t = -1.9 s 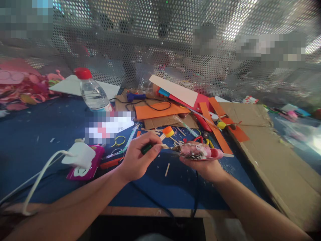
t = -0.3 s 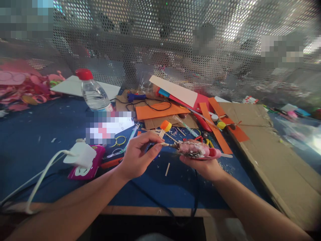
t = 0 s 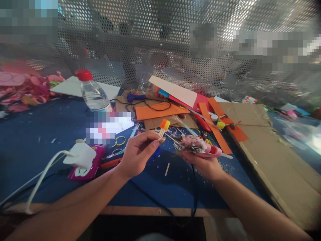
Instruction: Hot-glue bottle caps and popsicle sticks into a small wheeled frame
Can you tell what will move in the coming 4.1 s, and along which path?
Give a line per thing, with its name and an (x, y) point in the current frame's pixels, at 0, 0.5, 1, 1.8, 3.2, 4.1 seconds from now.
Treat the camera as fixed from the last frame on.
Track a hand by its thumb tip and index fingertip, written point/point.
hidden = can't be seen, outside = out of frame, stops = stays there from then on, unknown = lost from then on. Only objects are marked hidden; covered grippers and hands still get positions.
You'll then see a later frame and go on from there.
pink hot glue gun: (200, 147) (190, 152) (173, 159) (213, 132) (221, 143) (224, 154)
stick frame with bottle cap wheels: (160, 137) (146, 129) (135, 125) (161, 139) (172, 148) (171, 149)
short wooden stick: (168, 169) (168, 169) (166, 170) (182, 144) (182, 148) (180, 149)
left hand: (160, 140)/(164, 142) (143, 122)/(146, 126) (130, 118)/(131, 124) (168, 143)/(172, 146) (172, 152)/(175, 156) (173, 153)/(173, 156)
right hand: (182, 152)/(178, 146) (173, 157)/(175, 159) (169, 165)/(172, 163) (184, 144)/(194, 135) (184, 151)/(200, 146) (182, 152)/(188, 152)

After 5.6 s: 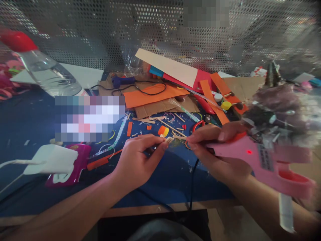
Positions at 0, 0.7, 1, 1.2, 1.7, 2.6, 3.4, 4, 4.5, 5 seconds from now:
pink hot glue gun: (271, 147) (224, 129) (222, 128) (219, 130) (214, 143) (227, 149) (214, 150) (217, 129) (213, 121) (202, 119)
stick frame with bottle cap wheels: (161, 139) (161, 134) (160, 134) (160, 133) (162, 137) (159, 136) (162, 137) (161, 136) (149, 128) (146, 125)
short wooden stick: (181, 139) (171, 140) (172, 141) (172, 142) (174, 149) (172, 146) (172, 148) (175, 150) (165, 134) (162, 131)
left hand: (167, 143)/(169, 147) (167, 145)/(166, 140) (166, 143)/(166, 142) (165, 143)/(165, 142) (169, 150)/(173, 149) (170, 148)/(169, 150) (173, 150)/(170, 154) (172, 151)/(173, 151) (159, 136)/(159, 138) (156, 133)/(156, 136)
right hand: (189, 141)/(190, 141) (179, 140)/(199, 134) (182, 139)/(198, 134) (182, 140)/(196, 135) (171, 152)/(179, 146) (180, 142)/(192, 145) (175, 148)/(185, 146) (182, 142)/(195, 138) (202, 123)/(196, 131) (194, 122)/(188, 125)

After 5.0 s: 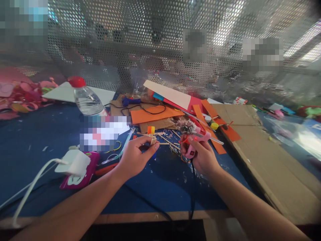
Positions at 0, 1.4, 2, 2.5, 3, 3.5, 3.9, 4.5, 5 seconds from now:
pink hot glue gun: (194, 136) (195, 146) (195, 147) (190, 146) (193, 151) (190, 152) stops
stick frame with bottle cap wheels: (151, 138) (153, 141) (153, 142) (160, 155) (160, 157) (158, 152) stops
short wooden stick: (164, 144) (165, 149) (166, 149) (173, 164) (172, 164) (163, 161) stops
left hand: (159, 145)/(159, 147) (161, 148)/(160, 149) (162, 148)/(161, 150) (166, 162)/(167, 164) (165, 164)/(166, 166) (160, 162)/(165, 162) stops
right hand: (187, 138)/(184, 140) (188, 156)/(187, 153) (187, 156)/(186, 153) (185, 155)/(184, 153) (187, 160)/(183, 153) (183, 162)/(179, 158) stops

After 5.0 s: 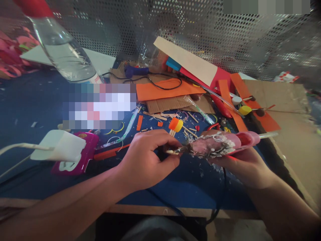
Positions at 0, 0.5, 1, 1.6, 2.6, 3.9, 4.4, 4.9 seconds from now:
short wooden stick: (178, 153) (177, 152) (177, 153) (177, 153) (177, 152) (176, 151) (176, 151) (180, 146)

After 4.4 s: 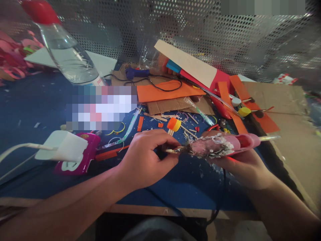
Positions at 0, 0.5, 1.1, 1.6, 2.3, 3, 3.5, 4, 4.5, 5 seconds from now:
pink hot glue gun: (221, 145) (221, 145) (221, 145) (220, 146) (235, 139) (234, 136) (230, 134) (229, 134) (229, 127) (241, 139)
stick frame with bottle cap wheels: (169, 139) (168, 137) (168, 136) (168, 137) (170, 137) (172, 140) (178, 148) (182, 154) (183, 146) (176, 134)
short wooden stick: (177, 151) (180, 147) (180, 145) (180, 146) (185, 147) (189, 150) (196, 163) (192, 178) (198, 186) (198, 186)
left hand: (173, 152)/(180, 151) (172, 151)/(179, 150) (171, 150)/(179, 149) (171, 150)/(179, 149) (176, 148)/(180, 149) (183, 151)/(182, 151) (190, 164)/(189, 163) (193, 174)/(193, 160) (183, 149)/(189, 154) (183, 140)/(184, 142)
right hand: (209, 155)/(201, 152) (208, 154)/(203, 154) (207, 153)/(204, 153) (208, 155)/(202, 154) (218, 152)/(212, 146) (205, 146)/(202, 132) (197, 143)/(196, 128) (199, 141)/(195, 128) (200, 135)/(206, 139) (205, 146)/(202, 137)

